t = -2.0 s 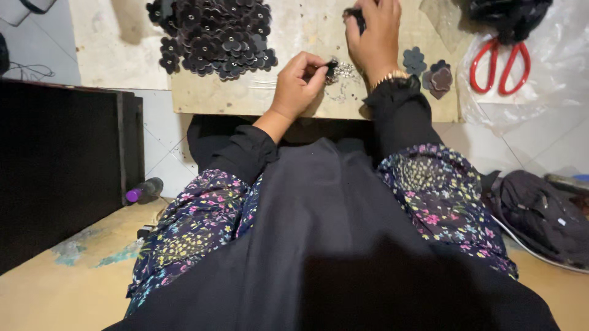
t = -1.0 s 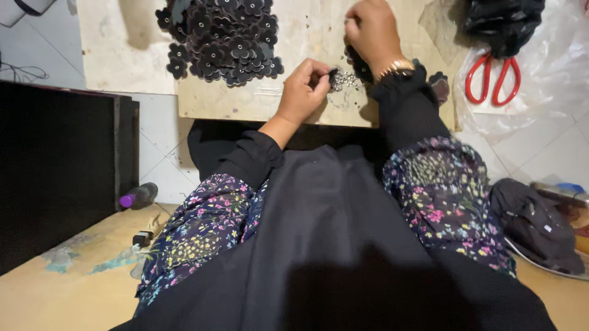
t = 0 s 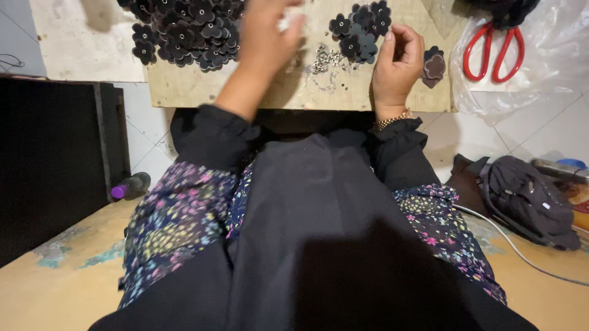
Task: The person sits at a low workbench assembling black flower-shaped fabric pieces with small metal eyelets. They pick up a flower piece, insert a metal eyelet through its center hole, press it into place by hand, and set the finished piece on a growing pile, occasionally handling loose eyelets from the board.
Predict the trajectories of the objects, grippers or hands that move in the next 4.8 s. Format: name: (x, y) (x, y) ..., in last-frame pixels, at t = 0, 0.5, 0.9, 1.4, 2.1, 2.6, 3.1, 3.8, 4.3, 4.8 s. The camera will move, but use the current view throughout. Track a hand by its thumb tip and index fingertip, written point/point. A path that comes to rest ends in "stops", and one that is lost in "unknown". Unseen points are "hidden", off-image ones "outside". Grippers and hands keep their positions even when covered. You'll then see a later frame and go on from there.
black flower piece with eyelet: (340, 25) (339, 16) (272, 15) hidden hidden hidden hidden hidden hidden hidden
black flower piece with eyelet: (350, 46) (350, 46) (350, 46) (350, 46) (329, 21) hidden hidden hidden hidden hidden
left hand: (300, 16)/(290, 4) (340, 19)/(332, 11) (266, 15)/(266, 7) (310, 39)/(303, 24) (317, 23)/(320, 11) (210, 23)/(212, 9) (364, 57)/(374, 34) (351, 47)/(353, 39) (347, 43)/(351, 35) (355, 38)/(359, 19)
right hand: (390, 31)/(394, 25) (384, 32)/(388, 26) (385, 34)/(388, 28) (387, 31)/(389, 25) (384, 33)/(385, 27) (387, 32)/(388, 26) (388, 26)/(390, 19) (387, 26)/(390, 20) (386, 29)/(389, 22) (366, 50)/(361, 41)

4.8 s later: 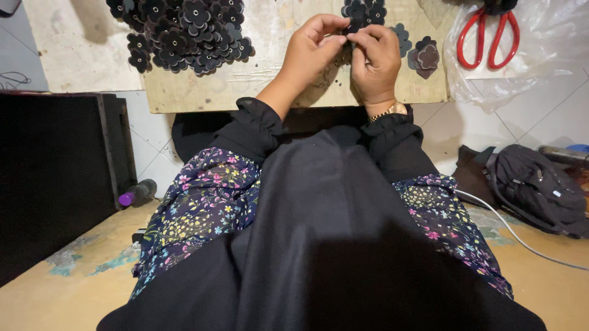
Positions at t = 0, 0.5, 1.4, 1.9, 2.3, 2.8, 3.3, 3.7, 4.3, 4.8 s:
black flower piece with eyelet: (351, 33) (341, 33) (324, 28) (254, 2) hidden hidden hidden hidden hidden hidden
black flower piece with eyelet: hidden hidden (348, 24) (348, 24) (348, 24) (354, 13) (336, 14) (271, 14) hidden hidden
left hand: (347, 34)/(350, 15) (337, 31)/(339, 10) (326, 22)/(328, 15) outside (203, 2)/(199, 21) (344, 40)/(352, 17) (329, 9)/(337, 8) (264, 8)/(266, 9) outside/(213, 0) (220, 2)/(224, 7)
right hand: (360, 45)/(353, 36) (366, 43)/(361, 31) (363, 44)/(360, 30) (370, 38)/(367, 27) (375, 31)/(377, 21) (374, 26)/(376, 16) (369, 31)/(375, 21) (398, 20)/(405, 12) (398, 27)/(401, 20) (393, 28)/(394, 21)

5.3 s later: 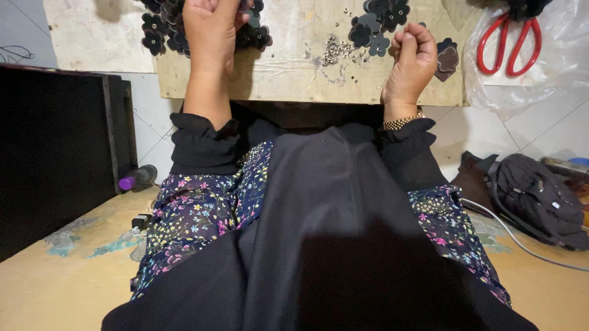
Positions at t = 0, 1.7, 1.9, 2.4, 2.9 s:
black flower piece with eyelet: (369, 23) hidden (367, 23) (351, 25) (353, 29)
right hand: (410, 28)/(411, 21) (407, 22)/(413, 15) (401, 23)/(417, 13) (366, 38)/(379, 26) (358, 40)/(371, 28)

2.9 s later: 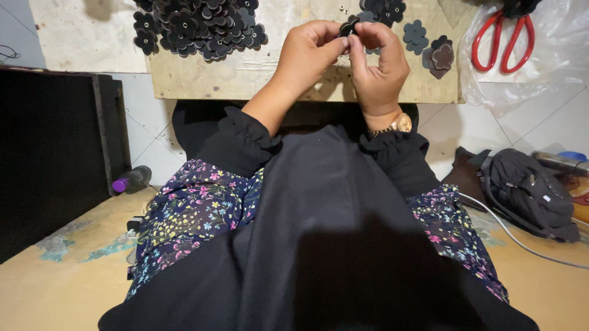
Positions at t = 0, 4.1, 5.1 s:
left hand: (347, 40)/(349, 37) outside/(192, 15) (362, 32)/(368, 15)
right hand: (354, 38)/(367, 26) (398, 36)/(402, 36) (389, 30)/(391, 22)

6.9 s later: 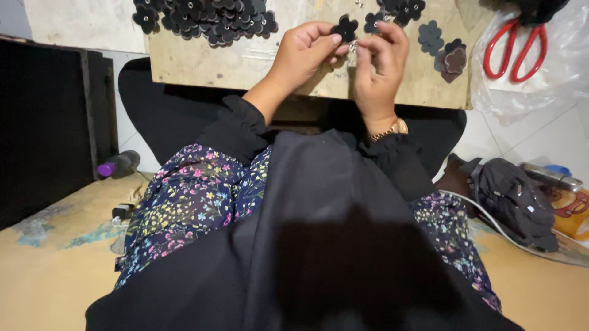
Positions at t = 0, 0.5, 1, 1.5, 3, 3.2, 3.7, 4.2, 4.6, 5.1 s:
black flower piece with eyelet: (345, 28) (346, 31) (348, 38) (338, 41) (347, 45) (346, 44) (345, 43) (345, 51) (339, 48) (339, 48)
left hand: (337, 39)/(344, 36) (338, 43)/(345, 39) (336, 50)/(343, 43) (328, 48)/(332, 38) (342, 42)/(343, 38) (336, 42)/(337, 41) (336, 45)/(339, 41) stops
right hand: (363, 47)/(364, 44) (350, 43)/(352, 38) (350, 44)/(364, 33) (361, 49)/(360, 38) (352, 56)/(356, 51) (360, 53)/(361, 41) (345, 53)/(350, 45) (347, 53)/(361, 47) (347, 54)/(363, 43) (342, 57)/(348, 51)

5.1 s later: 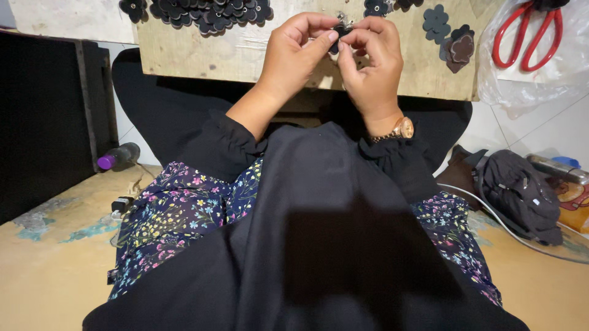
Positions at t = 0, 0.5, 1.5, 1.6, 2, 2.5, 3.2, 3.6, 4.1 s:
black flower piece with eyelet: (340, 37) (346, 38) (343, 31) (342, 30) (356, 46) (353, 39) (349, 42) (339, 37) hidden
left hand: (333, 36)/(335, 24) (337, 41)/(340, 17) (329, 30)/outside (331, 30)/outside (342, 58)/(358, 41) (340, 51)/(338, 17) (337, 49)/(334, 41) (325, 34)/(327, 32) outside
right hand: (343, 46)/(348, 40) (350, 41)/(365, 32) (345, 39)/(356, 26) (349, 36)/(356, 23) (389, 23)/(359, 7) (363, 47)/(354, 20) (349, 45)/(348, 39) (358, 43)/(350, 24) unknown

